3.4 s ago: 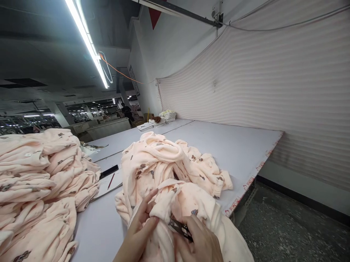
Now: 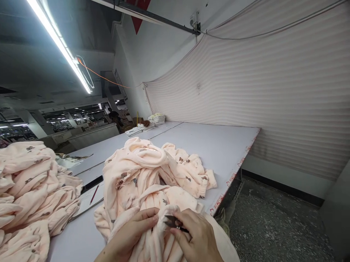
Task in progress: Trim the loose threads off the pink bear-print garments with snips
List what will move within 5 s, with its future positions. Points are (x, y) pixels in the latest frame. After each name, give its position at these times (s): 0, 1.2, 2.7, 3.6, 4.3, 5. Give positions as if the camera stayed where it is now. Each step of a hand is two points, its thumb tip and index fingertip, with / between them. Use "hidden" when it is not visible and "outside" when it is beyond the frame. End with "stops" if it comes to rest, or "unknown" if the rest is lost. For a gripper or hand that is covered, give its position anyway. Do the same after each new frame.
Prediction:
black thread snips: (175, 223) (180, 209) (171, 213) hidden (188, 236) (183, 232)
pink bear-print garment bundle: (163, 226) (165, 217) (157, 224) (167, 220) (161, 231) (157, 231)
left hand: (163, 216)/(166, 220) (173, 207)/(176, 210) (155, 217)/(164, 218) (155, 199)/(156, 208) (165, 218)/(167, 219) (160, 219)/(164, 210)
right hand: (174, 225)/(170, 214) (181, 213)/(180, 208) (176, 218)/(170, 210) unknown

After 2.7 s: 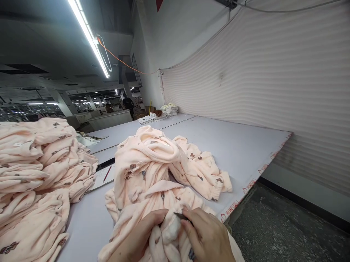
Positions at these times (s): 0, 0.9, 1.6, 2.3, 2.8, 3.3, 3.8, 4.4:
black thread snips: (183, 217) hidden (200, 247) (194, 239) (180, 226) (190, 221) (194, 226) (224, 240)
pink bear-print garment bundle: (167, 226) (178, 223) (170, 234) (165, 232) (163, 233) (164, 236) (166, 241) (173, 252)
left hand: (166, 218)/(175, 221) (166, 197)/(166, 206) (176, 221)/(178, 223) (170, 221)/(175, 211) (169, 214)/(167, 223) (165, 211)/(165, 220) (169, 211)/(171, 216) (166, 212)/(163, 215)

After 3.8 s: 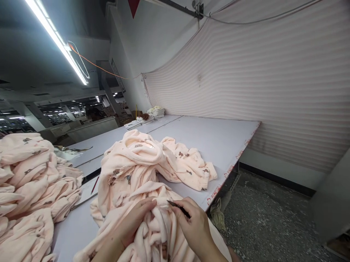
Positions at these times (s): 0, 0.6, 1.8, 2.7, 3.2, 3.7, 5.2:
black thread snips: (179, 208) (205, 214) (174, 242) (171, 227) (165, 228) (165, 228) (194, 212)
pink bear-print garment bundle: (156, 226) (162, 233) (138, 244) (136, 241) (133, 242) (132, 247) (133, 253)
left hand: (157, 200)/(158, 204) (153, 201)/(151, 204) (143, 237)/(140, 230) (143, 226)/(150, 224) (142, 224)/(152, 217) (142, 229)/(152, 230) (108, 223)/(112, 218)
right hand: (177, 206)/(173, 204) (204, 219)/(203, 221) (174, 240)/(170, 239) (163, 231)/(164, 229) (164, 234)/(160, 223) (165, 234)/(160, 225) (187, 210)/(184, 209)

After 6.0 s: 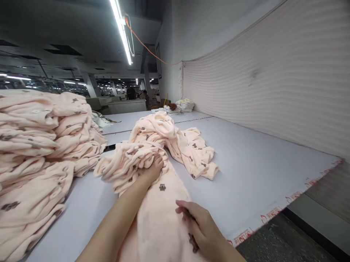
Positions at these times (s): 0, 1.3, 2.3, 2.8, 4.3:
black thread snips: (188, 214) outside outside (184, 253) outside
pink bear-print garment bundle: (159, 193) (144, 235) (146, 238) (146, 246) (142, 242)
left hand: (166, 162)/(166, 161) outside outside (150, 260)/(174, 249) outside
right hand: (187, 213)/(178, 202) outside outside/(184, 261) (179, 261)/(170, 244) outside

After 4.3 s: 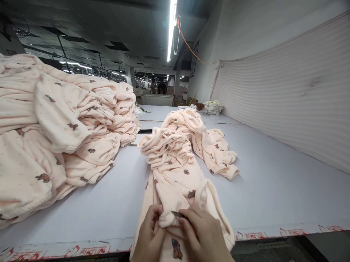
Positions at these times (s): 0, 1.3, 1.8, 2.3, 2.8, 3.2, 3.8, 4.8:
black thread snips: (179, 215) (193, 203) (194, 245) (194, 237) (202, 217) (195, 220) (213, 230) (160, 259)
pink bear-print garment bundle: (176, 195) (179, 195) (180, 200) (179, 203) (178, 201) (178, 200) (180, 204) (176, 207)
left hand: (166, 219)/(165, 216) (183, 196)/(193, 197) (169, 222)/(166, 217) (175, 248)/(174, 250) (180, 228)/(189, 227) (175, 217)/(189, 218) (179, 204)/(203, 223) outside
right hand: (186, 223)/(180, 218) (198, 205)/(192, 198) (194, 252)/(189, 250) (200, 245)/(193, 239) (204, 217)/(203, 218) (198, 228)/(192, 222) (207, 230)/(202, 226) (162, 252)/(162, 248)

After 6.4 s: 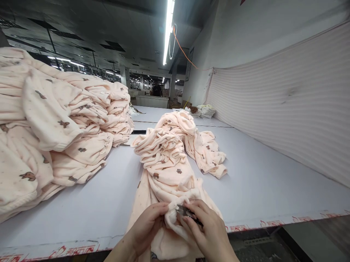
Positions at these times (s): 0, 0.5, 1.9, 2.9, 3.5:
black thread snips: (186, 213) (187, 214) (191, 222) (190, 201) (185, 203)
left hand: (172, 208)/(179, 213) (177, 210)/(185, 203) (171, 224)/(174, 221) (172, 218)/(180, 217) (170, 205)/(178, 201)
right hand: (190, 214)/(183, 206) (191, 217)/(184, 206) (191, 226)/(185, 215) (192, 202)/(189, 200) (186, 209)/(181, 203)

